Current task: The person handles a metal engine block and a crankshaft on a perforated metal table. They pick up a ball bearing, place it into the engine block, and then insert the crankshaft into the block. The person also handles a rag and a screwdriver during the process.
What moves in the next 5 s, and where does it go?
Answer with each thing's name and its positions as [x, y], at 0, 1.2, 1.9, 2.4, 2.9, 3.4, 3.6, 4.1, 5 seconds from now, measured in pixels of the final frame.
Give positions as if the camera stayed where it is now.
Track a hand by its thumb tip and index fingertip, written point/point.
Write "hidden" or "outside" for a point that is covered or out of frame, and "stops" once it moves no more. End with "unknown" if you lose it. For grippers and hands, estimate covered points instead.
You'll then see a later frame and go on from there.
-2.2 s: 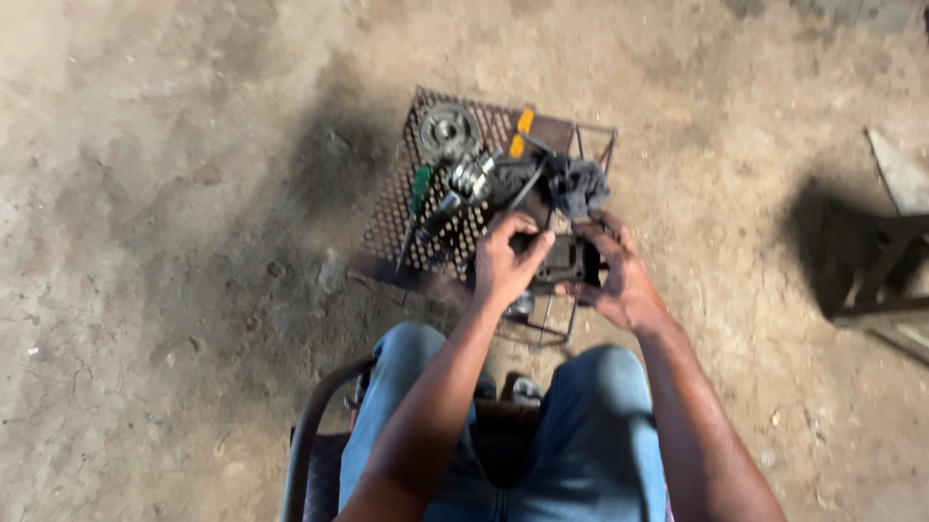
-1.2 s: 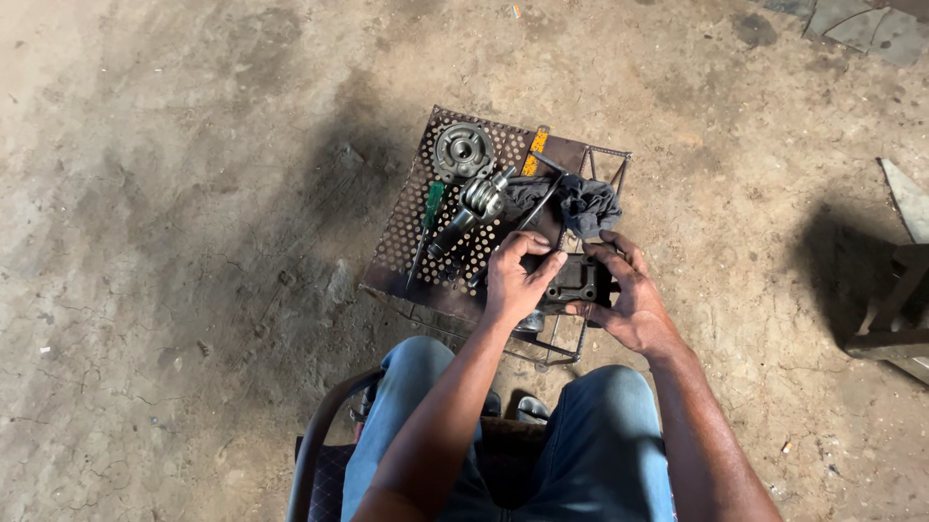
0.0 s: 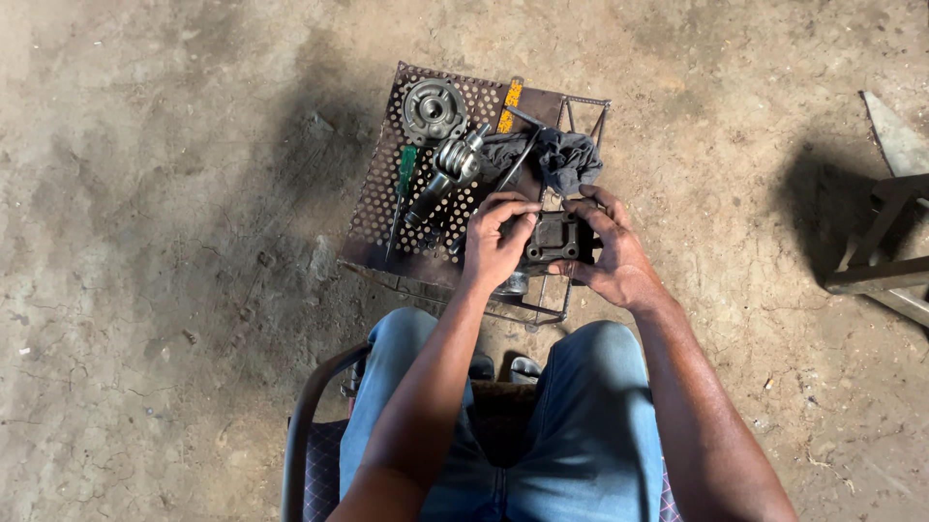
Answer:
left hand: [532, 216]/[532, 206] [532, 219]/[530, 203] [535, 220]/[526, 207] [534, 223]/[533, 209] [533, 223]/[532, 213] [541, 226]/[531, 212] [539, 224]/[535, 208] [541, 222]/[533, 211] [484, 191]/[478, 175]

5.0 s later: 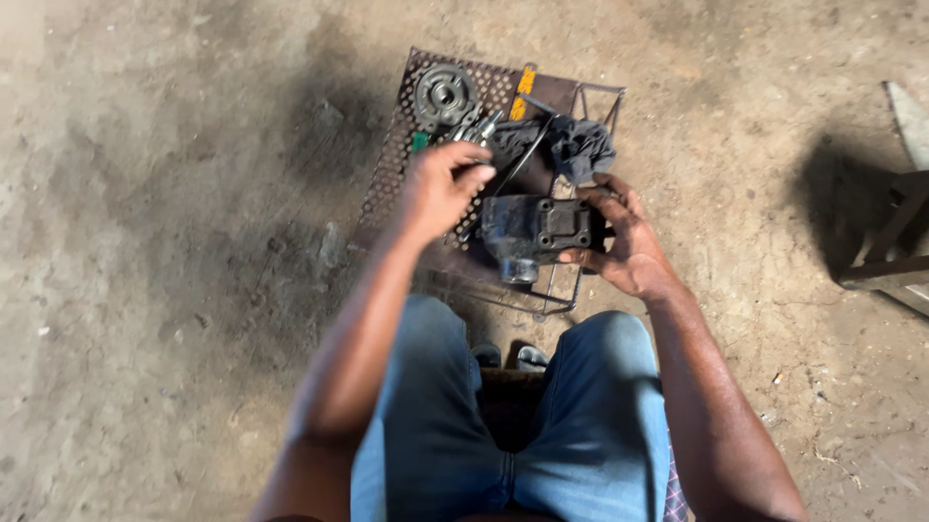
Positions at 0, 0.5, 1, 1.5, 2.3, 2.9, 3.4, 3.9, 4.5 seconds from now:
square metal cover plate: [563, 223] [566, 223] [567, 221] [567, 222] [563, 222] [567, 217] [657, 166] [544, 251] [461, 172]
left hand: [490, 173]/[484, 158] [453, 226]/[453, 219] [424, 219]/[431, 212] [425, 232]/[428, 225] [457, 211]/[454, 204] [481, 216]/[478, 205] [506, 222]/[505, 206] [528, 301]/[544, 208] [477, 202]/[460, 152]
right hand: [562, 261]/[578, 194] [564, 261]/[583, 192] [565, 261]/[584, 192] [565, 259]/[584, 193] [561, 262]/[580, 189] [556, 259]/[583, 192] [680, 180]/[658, 172] [535, 293]/[555, 222] [568, 255]/[574, 222]

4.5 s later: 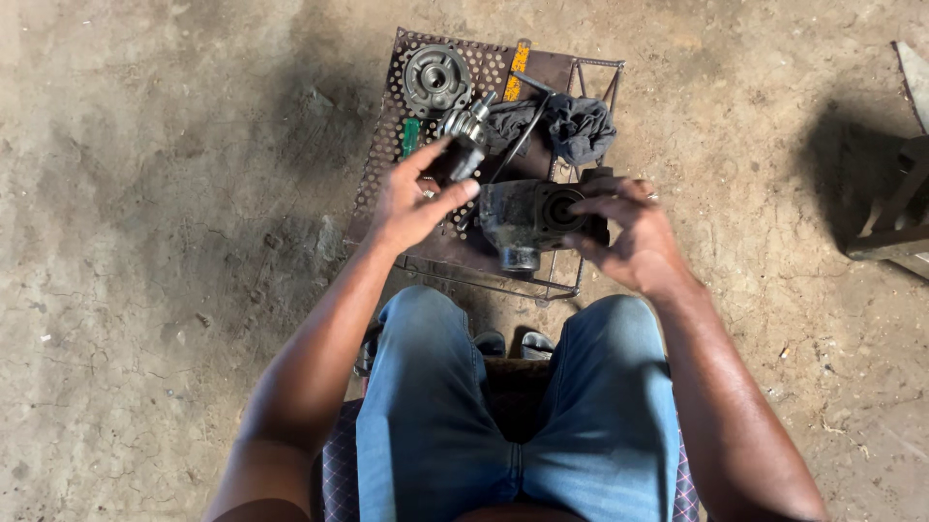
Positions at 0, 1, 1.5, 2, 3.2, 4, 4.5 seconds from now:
dark metal engine block housing: [540, 216] [536, 220] [541, 216] [552, 218] [512, 218] [506, 220] [495, 222]
square metal cover plate: [454, 162] [521, 105] [516, 104] stops
ball bearing ring: [565, 209] [565, 209] [565, 209] [575, 209] [534, 217] [527, 215] [522, 221]
left hand: [472, 193]/[453, 141] [524, 134]/[512, 71] [531, 126]/[510, 75] [499, 199]/[471, 199] [501, 213]/[480, 190] [492, 224]/[471, 198] [496, 229]/[452, 161]
right hand: [569, 245]/[574, 211] [558, 257]/[567, 234] [565, 225]/[586, 194] [579, 210]/[597, 185] [541, 212]/[553, 196] [533, 211]/[549, 190] [524, 214]/[543, 169]

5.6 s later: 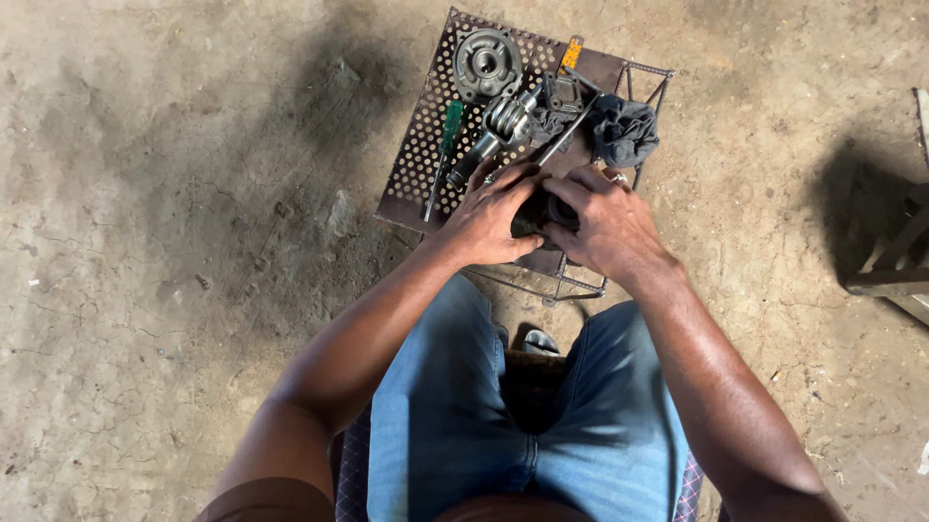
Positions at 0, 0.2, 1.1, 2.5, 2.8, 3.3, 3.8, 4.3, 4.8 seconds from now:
dark metal engine block housing: [531, 218] [530, 221] [549, 200] stops
ball bearing ring: [562, 210] [569, 207] [590, 232] [590, 230] [591, 231] [581, 229] [586, 230] [580, 235] [591, 230]
left hand: [538, 243]/[541, 173] [536, 245]/[542, 175] [570, 231]/[570, 189] [571, 247]/[576, 211] [570, 239]/[574, 211] [564, 225]/[566, 208] [567, 227]/[570, 208] [570, 223]/[568, 213] [571, 237]/[575, 204]
right hand: [556, 233]/[551, 183] [560, 224]/[556, 185] [589, 259]/[587, 200] [600, 248]/[600, 194] [604, 239]/[602, 196] [596, 239]/[603, 203] [604, 231]/[605, 209] [584, 251]/[594, 221] [615, 228]/[612, 216]

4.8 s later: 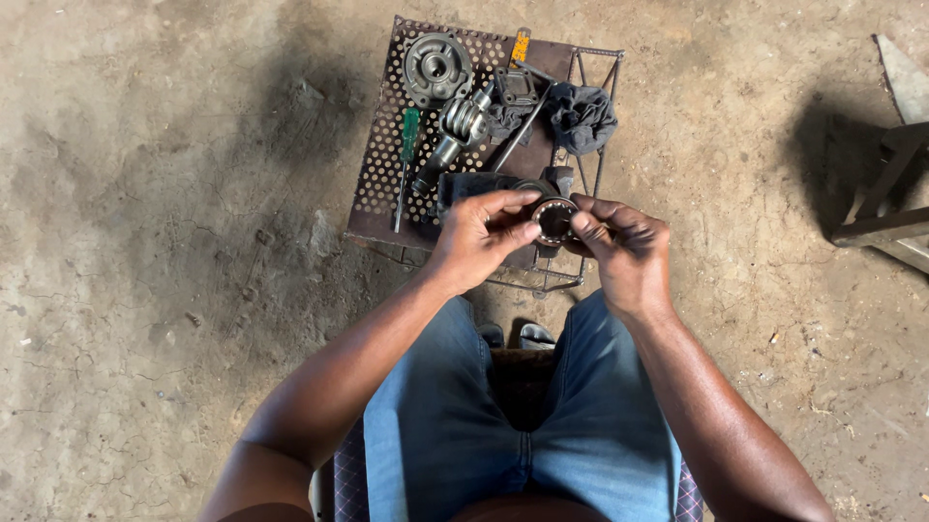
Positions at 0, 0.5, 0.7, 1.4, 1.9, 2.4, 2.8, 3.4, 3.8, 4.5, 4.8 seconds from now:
ball bearing ring: [556, 222] [561, 231] [556, 227] [561, 231] [554, 224] [556, 226] [558, 225] [557, 227] [536, 241] [397, 141] [419, 137]
left hand: [537, 231]/[538, 198] [550, 259]/[544, 212] [537, 231]/[536, 214] [543, 251]/[543, 216] [526, 216]/[531, 209] [527, 218]/[531, 214] [529, 228]/[534, 210] [531, 225]/[533, 212] [529, 237]/[528, 228] [392, 141]/[385, 143] [416, 144]/[404, 143]
right hand: [578, 218]/[575, 205] [585, 211]/[580, 215] [581, 222]/[575, 211] [585, 214]/[582, 212] [578, 227]/[573, 208] [581, 222]/[575, 211] [586, 222]/[581, 209] [581, 226]/[575, 209] [559, 246]/[555, 222] [560, 242]/[561, 218] [564, 242]/[563, 217]

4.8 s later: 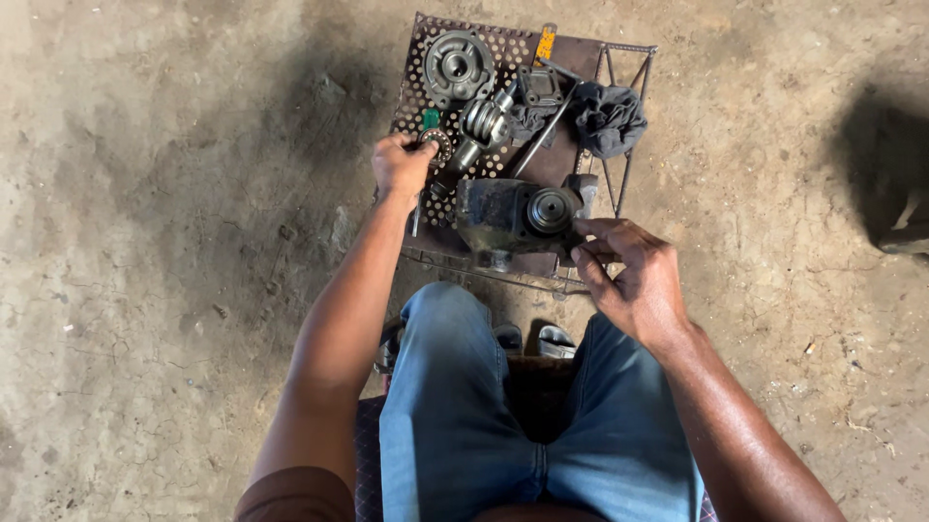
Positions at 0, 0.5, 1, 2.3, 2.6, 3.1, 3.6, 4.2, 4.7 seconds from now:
grooved steel worm shaft (crankshaft): [549, 210] [549, 210] [549, 210] [559, 214] [553, 205] [564, 201] [556, 228] [592, 249] [651, 198]
green-handled screwdriver: [428, 130] [405, 139] [397, 158] [408, 164] stops
left hand: [435, 144]/[423, 143] [433, 148]/[408, 146] [406, 161]/[385, 153] [560, 248]/[555, 187] [559, 235]/[551, 177] [567, 225]/[551, 158] [551, 218]/[552, 178] [552, 246]/[577, 193] [532, 180]/[535, 181]
right hand: [582, 255]/[582, 228] [582, 259]/[582, 227] [585, 255]/[583, 225] [594, 245]/[603, 220] [594, 246]/[602, 220] [594, 245]/[602, 211] [542, 286]/[541, 270] [553, 276]/[556, 255] [625, 229]/[633, 216]

